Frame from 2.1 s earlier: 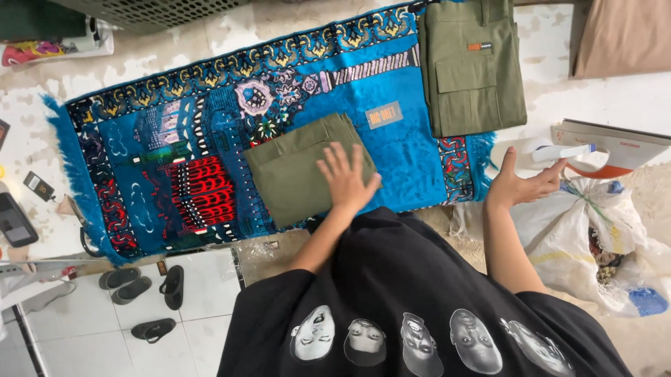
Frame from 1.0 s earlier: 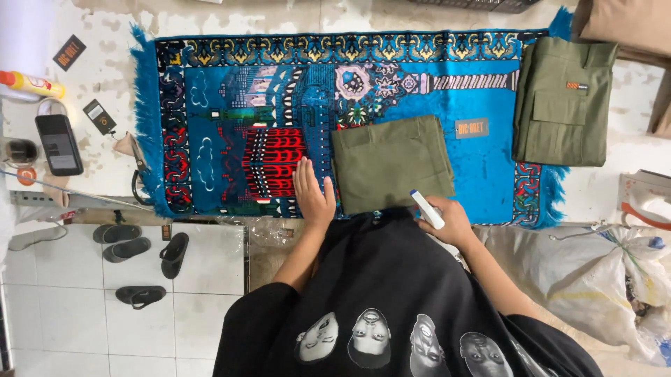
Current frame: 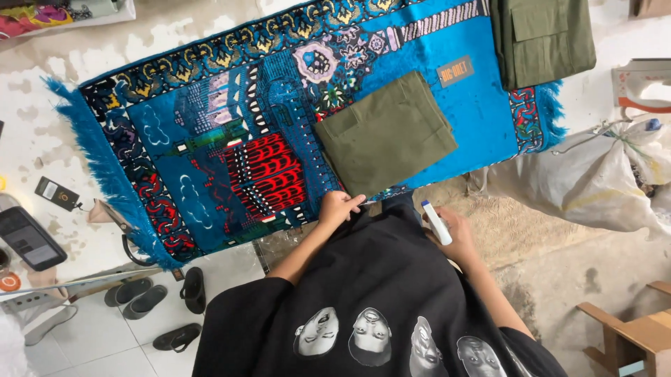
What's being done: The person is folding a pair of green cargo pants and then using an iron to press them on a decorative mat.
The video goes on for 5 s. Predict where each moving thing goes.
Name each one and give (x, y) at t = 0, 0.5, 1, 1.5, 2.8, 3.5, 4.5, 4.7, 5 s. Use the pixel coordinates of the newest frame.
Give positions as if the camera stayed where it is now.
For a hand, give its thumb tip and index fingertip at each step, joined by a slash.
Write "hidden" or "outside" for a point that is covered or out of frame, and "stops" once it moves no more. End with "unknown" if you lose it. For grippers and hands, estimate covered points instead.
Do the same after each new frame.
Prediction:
white spray bottle: (438, 226) (411, 199) (438, 196) (465, 207) (586, 104) stops
white iron with orange handle: (644, 89) (644, 89) (644, 89) (644, 89) (644, 89) (642, 92) (428, 154) (382, 140) (394, 120)
left hand: (362, 196)/(353, 201) (359, 200)/(351, 204) (361, 201)/(354, 206) (360, 201)/(355, 199) (450, 167)/(435, 136) (376, 156)/(344, 155) (358, 190)/(340, 190) (370, 193)/(358, 197) (363, 196)/(361, 198)
right hand: (425, 232)/(427, 218) (397, 202)/(403, 186) (420, 199)/(429, 183) (447, 205)/(458, 195) (564, 127)/(636, 85) (667, 105)/outside (440, 177)/(439, 156) (382, 165)/(377, 144) (389, 142)/(383, 121)

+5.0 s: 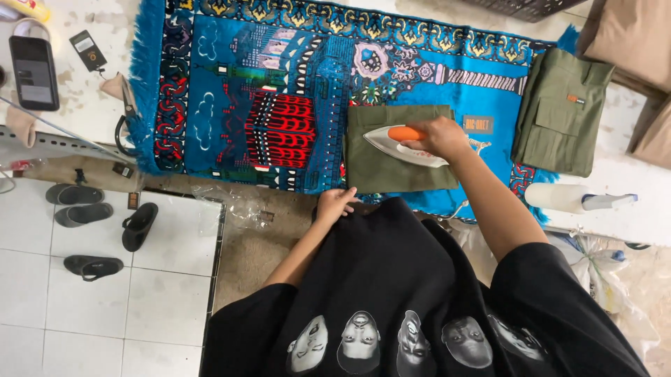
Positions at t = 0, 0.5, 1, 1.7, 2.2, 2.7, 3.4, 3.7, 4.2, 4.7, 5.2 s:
white iron with orange handle: (411, 145) (452, 149) (480, 158) (425, 174) (462, 177) (406, 169) (406, 185) (403, 167) (409, 167) (411, 167) (418, 167)
left hand: (357, 188)/(353, 193) (357, 186)/(353, 190) (356, 188)/(355, 192) (384, 171)/(376, 141) stops
right hand: (403, 146)/(406, 128) (447, 148)/(455, 130) (471, 147)/(488, 138) (427, 159)/(440, 143) (466, 159)/(481, 150) (405, 153)/(418, 137) (408, 180)/(419, 161) (403, 152)/(418, 137) (410, 155)/(424, 138) (414, 151)/(428, 137) (426, 150)/(438, 139)

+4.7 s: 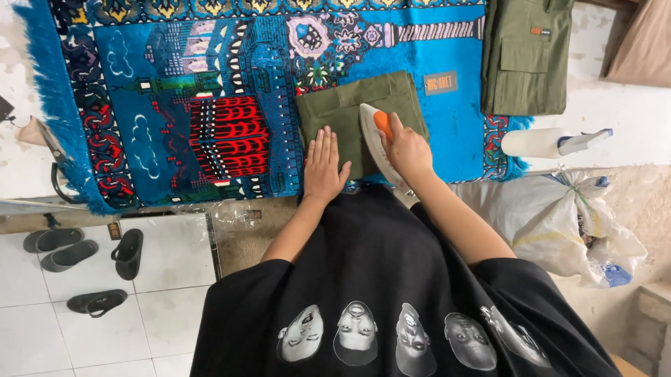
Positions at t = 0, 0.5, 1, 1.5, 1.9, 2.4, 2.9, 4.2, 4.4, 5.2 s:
white iron with orange handle: (383, 145) (393, 143) (399, 140) (409, 135) (417, 147) (410, 124) (408, 109) (418, 127) (422, 161) (390, 146)
left hand: (350, 160)/(335, 133) (350, 161)/(335, 133) (349, 161)/(335, 133) (349, 161)/(335, 133) (350, 162)/(335, 134) (349, 162)/(335, 135) (349, 162)/(334, 134) (349, 163)/(334, 134) (349, 167)/(334, 135) (320, 119)/(319, 90)
right hand: (379, 135)/(392, 116) (391, 131)/(402, 115) (396, 129)/(408, 113) (407, 125)/(421, 108) (417, 140)/(429, 124) (406, 108)/(420, 91) (404, 90)/(417, 75) (414, 109)/(428, 93) (423, 154)/(434, 136) (392, 133)/(408, 119)

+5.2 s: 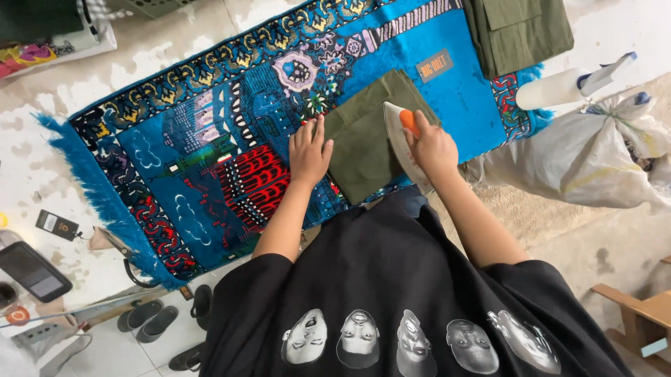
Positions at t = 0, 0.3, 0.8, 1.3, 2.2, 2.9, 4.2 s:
folded green cargo pants: (377, 136) (377, 136) (377, 136) (377, 136) (374, 137) (357, 161) (346, 125)
white iron with orange handle: (407, 145) (375, 172) (397, 153) (363, 182) (444, 171) (457, 195) (440, 172)
left hand: (331, 141)/(322, 116) (324, 138)/(323, 114) (321, 134)/(322, 116) (321, 130)/(319, 120) (320, 142)/(309, 139) (345, 161)/(327, 157) (331, 156)/(326, 164)
right hand: (404, 132)/(415, 113) (373, 175)/(380, 152) (394, 146)/(406, 128) (353, 192)/(357, 167) (447, 160)/(467, 151) (461, 195)/(477, 180) (442, 181)/(450, 160)

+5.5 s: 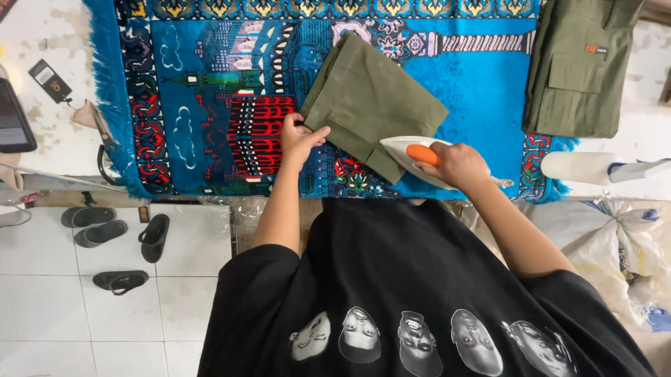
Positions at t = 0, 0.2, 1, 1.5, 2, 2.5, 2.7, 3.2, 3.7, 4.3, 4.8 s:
white iron with orange handle: (425, 161) (414, 152) (435, 128) (418, 122) (436, 151) (426, 134) (430, 149) (419, 158) (422, 160) (410, 151) (416, 111)
left hand: (328, 129)/(303, 117) (328, 127)/(303, 118) (328, 128)/(305, 120) (338, 128)/(312, 107) (356, 116)/(351, 91) (349, 115)/(335, 86) (353, 116)/(334, 87) (349, 116)/(334, 86) (342, 114)/(332, 87) (337, 110)/(334, 87) (339, 109)/(332, 86)
right hand: (423, 169)/(435, 155) (405, 157)/(421, 146) (433, 124)/(450, 120) (411, 124)/(434, 120) (431, 154)/(449, 146) (414, 141)/(429, 127) (424, 156)/(438, 144) (410, 161)/(428, 149) (417, 166)/(429, 152) (403, 156)/(418, 144) (410, 111)/(432, 107)

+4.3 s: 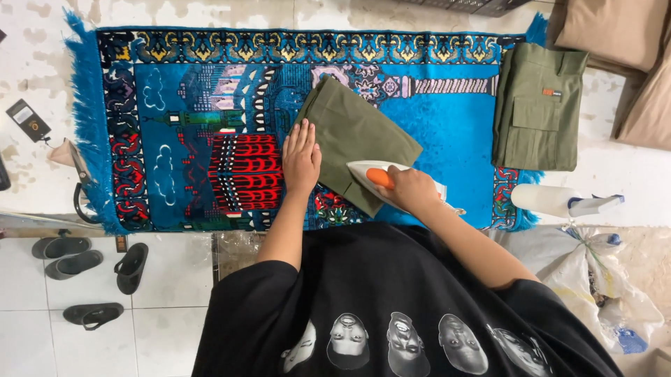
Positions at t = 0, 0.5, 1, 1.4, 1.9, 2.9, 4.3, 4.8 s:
white iron with orange handle: (387, 184) (392, 147) (403, 196) (376, 172) (393, 137) (352, 123) (413, 207) (395, 189)
left hand: (316, 145)/(313, 124) (318, 145)/(311, 122) (319, 146)/(312, 123) (318, 146)/(312, 123) (315, 145)/(311, 121) (300, 139)/(284, 120) (312, 142)/(294, 120) (310, 143)/(293, 121)
right hand: (380, 189)/(395, 177) (386, 147)/(407, 143) (401, 205)/(416, 194) (369, 176)/(385, 169) (385, 136)/(406, 134) (334, 126)/(351, 118) (410, 218)/(425, 208) (390, 196)/(403, 184)

